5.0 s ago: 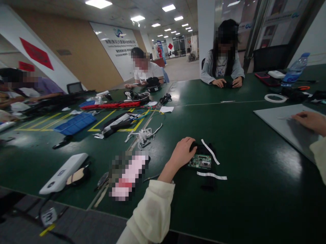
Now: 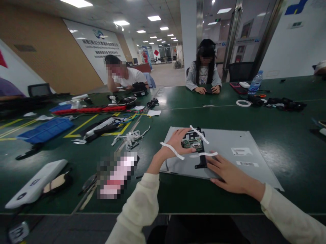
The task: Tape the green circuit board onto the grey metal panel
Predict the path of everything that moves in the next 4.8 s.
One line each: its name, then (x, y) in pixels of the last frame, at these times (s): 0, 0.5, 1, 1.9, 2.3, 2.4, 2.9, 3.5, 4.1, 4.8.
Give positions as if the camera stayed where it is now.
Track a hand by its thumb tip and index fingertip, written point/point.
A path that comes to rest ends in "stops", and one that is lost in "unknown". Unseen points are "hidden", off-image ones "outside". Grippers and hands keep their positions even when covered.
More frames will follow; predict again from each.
green circuit board in black bracket: (192, 142) (202, 147) (198, 149) (198, 149) (198, 149) (198, 149) (198, 149) (203, 148) stops
grey metal panel: (216, 155) (205, 154) stops
white tape strip: (172, 149) (188, 152) (176, 157) (142, 195) (147, 197) (147, 196) (145, 199) (188, 152) stops
wavy white tape strip: (200, 134) (207, 141) (202, 141) (202, 141) (202, 141) (202, 141) (202, 141) (208, 140) stops
white tape strip: (204, 155) (212, 158) (210, 159) (210, 159) (210, 159) (210, 159) (210, 159) (214, 157) (214, 156) (214, 154)
left hand: (195, 152)/(192, 129) (205, 156)/(204, 136) (195, 157)/(188, 135) (163, 177)/(162, 160) (164, 177)/(164, 162) (164, 176)/(163, 162) (162, 178)/(161, 162) (205, 153)/(204, 138) stops
right hand: (213, 182)/(204, 165) (237, 174)/(227, 168) (233, 166)/(229, 151) (219, 169)/(213, 150) (204, 164)/(198, 149) (207, 162)/(201, 149) (207, 160)/(201, 147) (217, 141)/(213, 138) stops

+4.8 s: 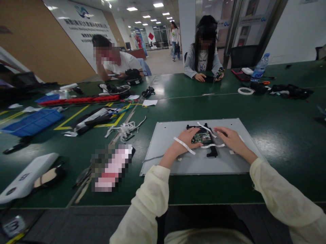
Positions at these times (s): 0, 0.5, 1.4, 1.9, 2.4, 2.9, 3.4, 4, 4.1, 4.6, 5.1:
white tape strip: (184, 145) (185, 147) (184, 146) (183, 144) (192, 136) (192, 137) (192, 136) (192, 135) (192, 135) (192, 138) (193, 139)
left hand: (202, 145)/(201, 129) (202, 147)/(201, 130) (201, 147)/(199, 131) (199, 134)/(198, 126) (199, 126)/(201, 122) (200, 129)/(202, 127) (200, 129)/(202, 127) (201, 129)/(204, 126) (201, 129)/(204, 126) (202, 130)/(204, 126) (205, 131)/(206, 128)
right hand: (219, 133)/(214, 129) (214, 134)/(215, 132) (215, 129)/(213, 127) (216, 127)/(213, 123) (214, 131)/(214, 126) (214, 131)/(213, 127) (214, 133)/(213, 128) (214, 133)/(210, 133) stops

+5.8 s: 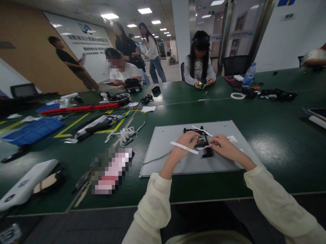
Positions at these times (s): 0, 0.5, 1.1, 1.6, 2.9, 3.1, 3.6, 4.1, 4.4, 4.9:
white tape strip: (184, 148) (186, 155) (193, 158) (197, 161) (195, 159) (191, 160) (191, 165) (185, 136) (178, 133) (174, 141)
left hand: (197, 137)/(201, 137) (200, 140)/(203, 138) (205, 148)/(204, 152) (204, 149)/(203, 153) (201, 149)/(198, 152) (196, 150)/(194, 153) (198, 156)/(195, 161) (177, 154)/(177, 146) (170, 155)/(173, 145) (171, 153)/(176, 150)
right hand: (210, 145)/(210, 145) (210, 143)/(211, 146) (212, 146)/(210, 143) (214, 147)/(212, 144) (216, 147)/(217, 144) (221, 145)/(221, 142) (199, 170)/(191, 168) (191, 143)/(185, 140) (181, 138)/(177, 136) (180, 146)/(175, 144)

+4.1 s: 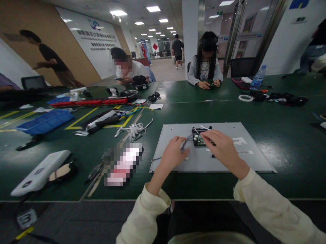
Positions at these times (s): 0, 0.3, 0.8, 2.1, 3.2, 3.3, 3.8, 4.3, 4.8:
white tape strip: (199, 133) (190, 130) (184, 137) (185, 139) (184, 139) (184, 139) (185, 140) (185, 143) (186, 145)
left hand: (188, 150)/(187, 142) (179, 151)/(183, 142) (182, 149)/(186, 147) (181, 150)/(183, 144) (183, 145)/(185, 135) (185, 143)/(185, 134) (188, 146)/(186, 132) (192, 129)/(192, 124) (185, 129)/(186, 128)
right hand: (205, 140)/(199, 137) (193, 135)/(189, 132) (190, 142)/(186, 141) (190, 146)/(186, 146) (188, 157)/(182, 148) (187, 164)/(182, 147) (203, 179)/(193, 160) (214, 131)/(211, 125) (201, 175)/(189, 163)

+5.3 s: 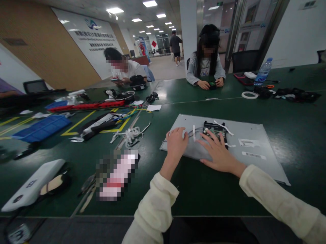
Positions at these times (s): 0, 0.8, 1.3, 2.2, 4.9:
green circuit board in black bracket: (215, 133) (269, 127) (284, 128) hidden hidden
grey metal panel: (223, 144) (276, 139) (274, 137) stops
white tape strip: (194, 133) (239, 120) (260, 118) stops
wavy white tape strip: (224, 127) (283, 129) (301, 132) hidden hidden
white tape strip: (230, 145) (270, 141) (284, 142) hidden hidden
left hand: (186, 133)/(186, 130) (190, 138)/(191, 138) (191, 141)/(192, 144) (192, 141)/(192, 145) (194, 144)/(194, 147)
right hand: (203, 160)/(197, 142) (236, 128)/(243, 119) (248, 125)/(255, 118) unknown

